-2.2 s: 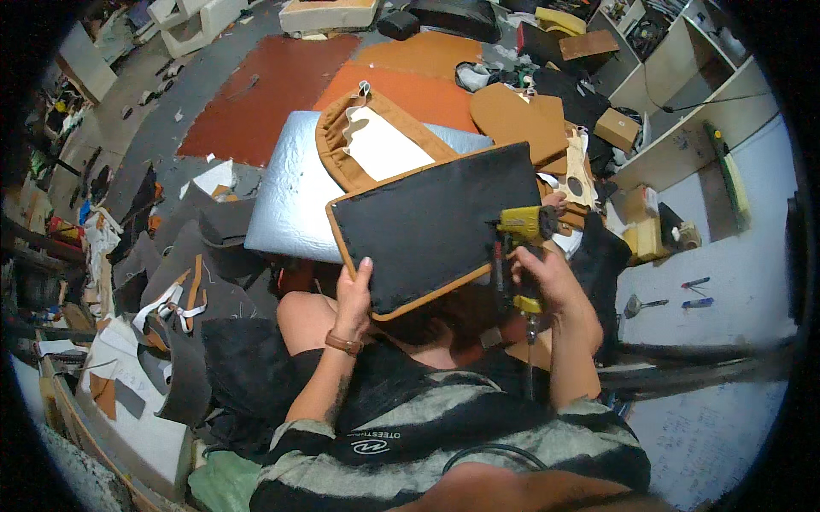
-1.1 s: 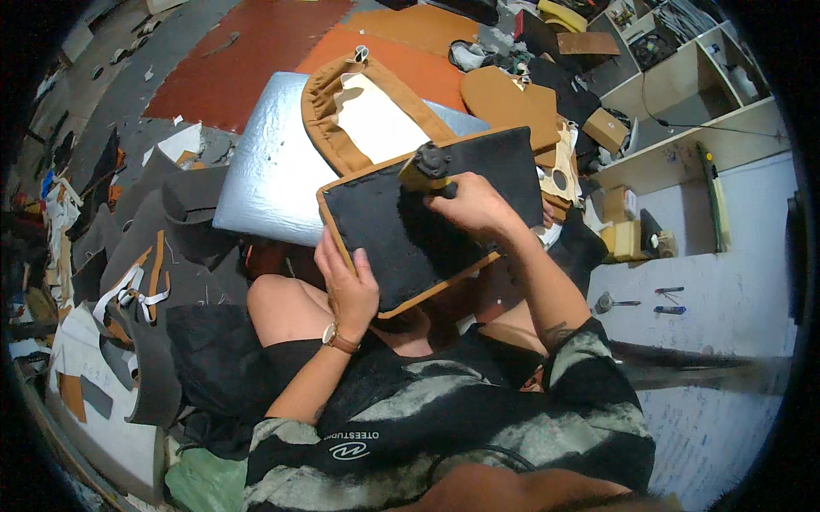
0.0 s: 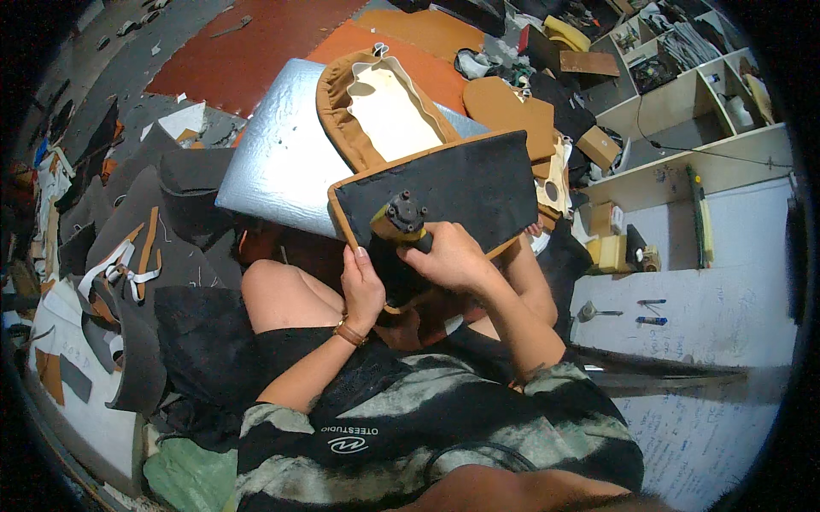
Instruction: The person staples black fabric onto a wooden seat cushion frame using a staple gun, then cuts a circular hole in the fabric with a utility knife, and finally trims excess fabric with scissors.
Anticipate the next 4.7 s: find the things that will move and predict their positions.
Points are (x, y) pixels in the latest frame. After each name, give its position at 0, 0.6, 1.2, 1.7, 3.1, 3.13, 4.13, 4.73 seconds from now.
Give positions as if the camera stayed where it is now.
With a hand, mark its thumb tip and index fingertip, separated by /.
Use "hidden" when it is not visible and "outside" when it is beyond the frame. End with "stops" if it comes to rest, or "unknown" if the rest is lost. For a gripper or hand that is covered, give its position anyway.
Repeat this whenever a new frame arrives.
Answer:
tan cushion panel with black fabric: (436, 205) (407, 168) (420, 161) (370, 160) (411, 182) (411, 183) (409, 172) (415, 171)
yellow pneumatic staple gun: (404, 224) (549, 225) (525, 217) (471, 177) (473, 191) stops
left hand: (362, 248)/(362, 243) (222, 136)/(219, 134) (370, 188)/(363, 193) (288, 198)/(298, 195) (314, 241)/(308, 251) (315, 243)/(310, 253) (324, 253)/(317, 269) (320, 250)/(319, 259)
right hand: (404, 254)/(413, 241) (545, 220)/(538, 225) (520, 223)/(515, 215) (457, 204)/(468, 183) (429, 264)/(431, 264) (428, 265)/(431, 264) (425, 258)/(427, 262) (432, 255)/(432, 259)

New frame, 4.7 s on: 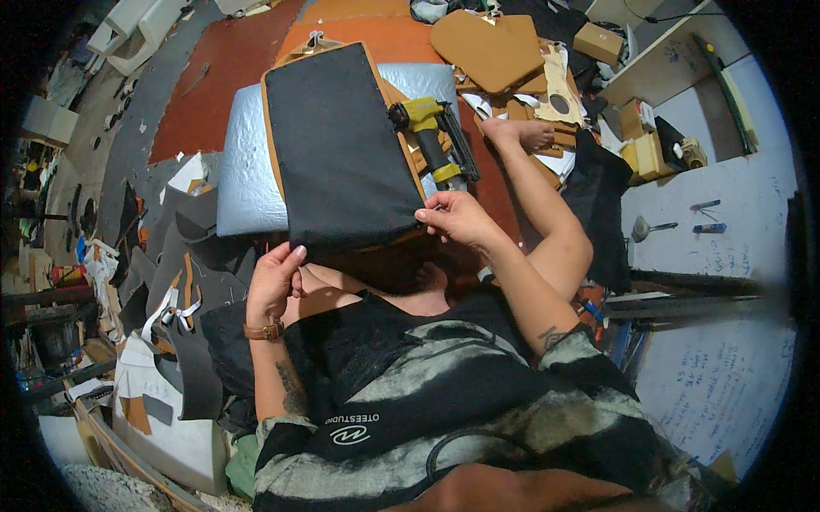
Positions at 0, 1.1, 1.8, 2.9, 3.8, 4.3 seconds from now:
tan cushion panel with black fabric: (341, 146) (339, 147) (343, 145) (341, 147) (323, 140) (326, 137)
yellow pneumatic staple gun: (432, 134) (432, 134) (432, 134) (417, 226) (424, 120) (430, 131)
left hand: (301, 245)/(306, 252) (314, 246)/(302, 251) (375, 247)/(390, 214) (390, 252)/(394, 249) (382, 238)/(354, 204) (392, 241)/(369, 196)
right hand: (415, 214)/(421, 217) (417, 220)/(430, 225) (441, 172)/(453, 163) (438, 259)/(435, 251) (429, 151)/(435, 123) (383, 213)/(401, 220)

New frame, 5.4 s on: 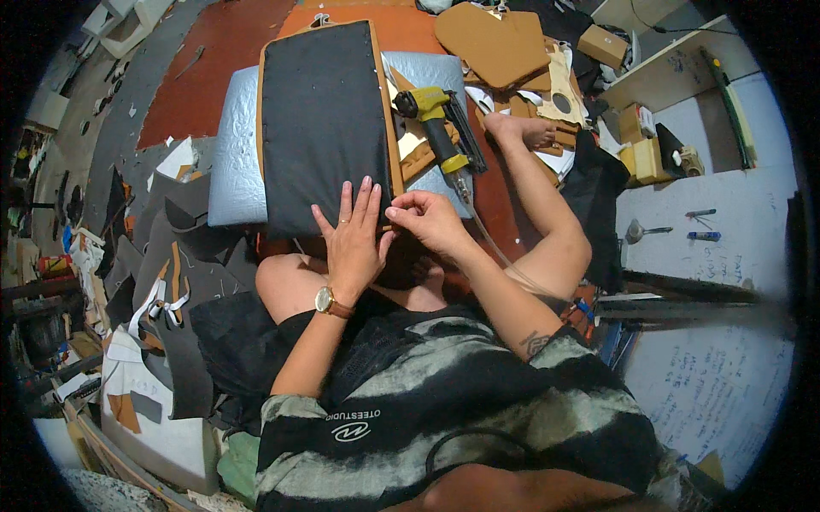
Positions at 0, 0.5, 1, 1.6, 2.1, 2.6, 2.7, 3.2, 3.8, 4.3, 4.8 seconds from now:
yellow pneumatic staple gun: (437, 124) (437, 124) (437, 124) (437, 124) (437, 124) (431, 110) (436, 109) (443, 107) (430, 122) (417, 132) (424, 171)
left hand: (386, 235)/(377, 187) (385, 233)/(383, 192) (384, 232)/(388, 199) (379, 236)/(385, 201) (381, 234)/(394, 199) (392, 229)/(401, 200) (396, 225)/(406, 196) (394, 225)/(413, 195) stops
right hand: (388, 213)/(391, 207) (393, 217)/(396, 218) (399, 208)/(405, 209) (394, 208)/(399, 207) (397, 209)/(407, 222) (428, 142)/(458, 108) (429, 146)/(462, 109) (450, 139)/(468, 108) (437, 138)/(445, 151) (423, 151)/(436, 164) (429, 188)/(442, 195)

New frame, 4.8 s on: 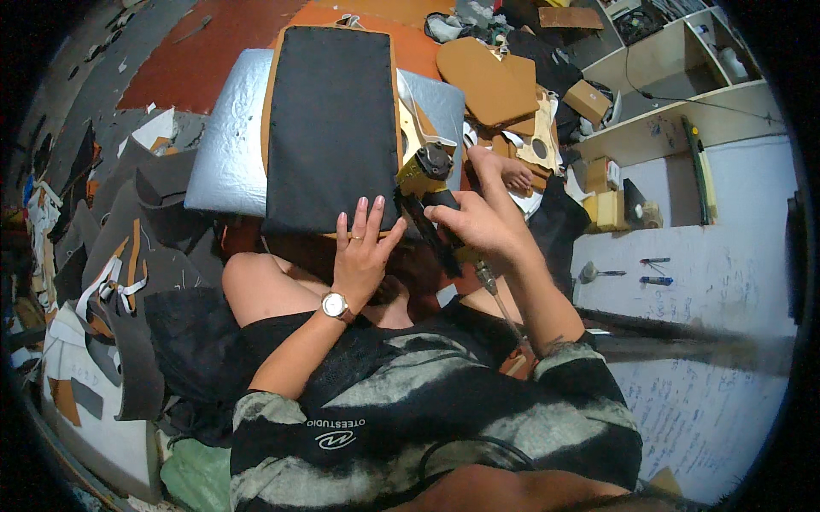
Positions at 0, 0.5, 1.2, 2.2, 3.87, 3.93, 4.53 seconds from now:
yellow pneumatic staple gun: (433, 195) (445, 212) (448, 221) (442, 224) (389, 228) (387, 231) (463, 130)
left hand: (379, 241)/(403, 219) (377, 240)/(392, 219) (376, 245)/(391, 227) (379, 246)/(393, 230) (344, 242)/(359, 233) (345, 246)/(359, 233) (287, 181)/(295, 198)
right hand: (431, 211)/(437, 219) (446, 236)/(443, 235) (471, 249)/(473, 240) (464, 241)/(460, 223) (416, 256)/(419, 239) (413, 257)/(417, 240) (448, 155)/(460, 128)

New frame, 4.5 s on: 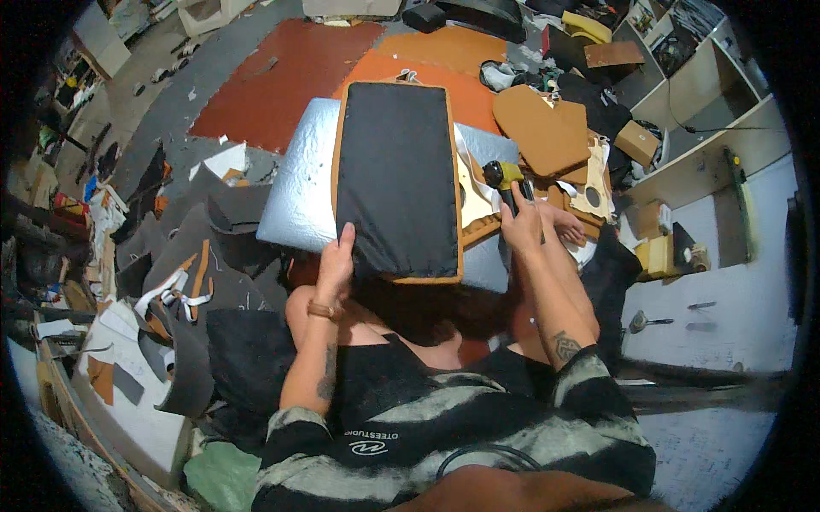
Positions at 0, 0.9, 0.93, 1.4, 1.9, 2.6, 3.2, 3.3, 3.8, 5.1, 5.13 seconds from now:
yellow pneumatic staple gun: (507, 183) (526, 197) stops
left hand: (349, 226)/(356, 242) (363, 255)/(359, 260) (349, 244)/(348, 242) (369, 272)/(397, 247) (384, 268)/(407, 245) (393, 288)/(416, 252) (387, 277)/(413, 253) (386, 270)/(410, 252) (402, 279)/(420, 239) (394, 294)/(414, 279) (393, 294)/(413, 281)
right hand: (498, 205)/(509, 178) (484, 226)/(486, 206) (477, 237)/(478, 216) (445, 291)/(436, 270) (442, 281)/(441, 272) (440, 283)/(438, 273) (439, 278)/(440, 267) (437, 278)/(439, 268) (429, 281)/(432, 272) (473, 232)/(492, 213) (480, 218)/(504, 194)

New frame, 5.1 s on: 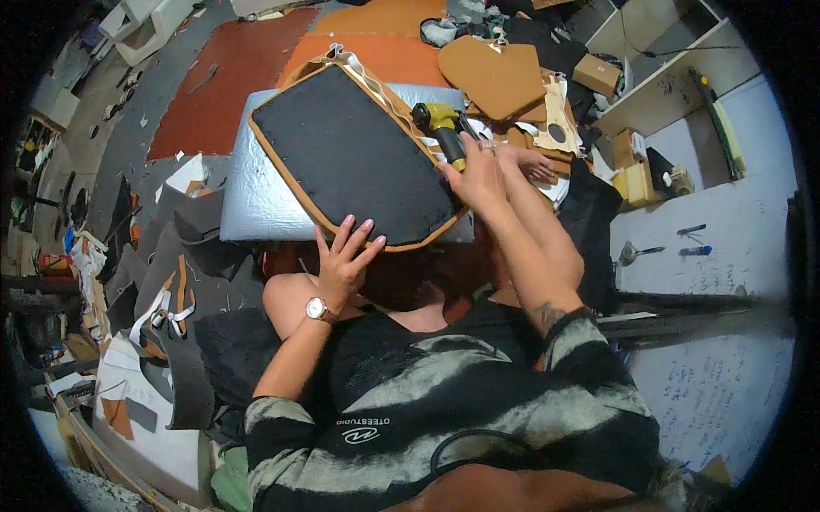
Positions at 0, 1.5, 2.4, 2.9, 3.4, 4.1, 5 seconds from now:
tan cushion panel with black fabric: (352, 156) (359, 148) (355, 144) (350, 141) (345, 138) (354, 146) (306, 196)
yellow pneumatic staple gun: (445, 129) (445, 223) (401, 216) (367, 206) (343, 197) (516, 193) (528, 286)
left hand: (367, 257)/(382, 240) (394, 236)/(402, 227) (371, 226)/(367, 205) (375, 228)/(357, 201) (380, 225)/(327, 195) (347, 229)/(330, 213) (254, 285)/(266, 271)
right hand: (442, 166)/(465, 138) (471, 242)/(470, 230) (431, 237)/(439, 225) (402, 229)/(416, 220) (377, 216)/(392, 210) (530, 200)/(529, 206) (529, 317)/(532, 316)

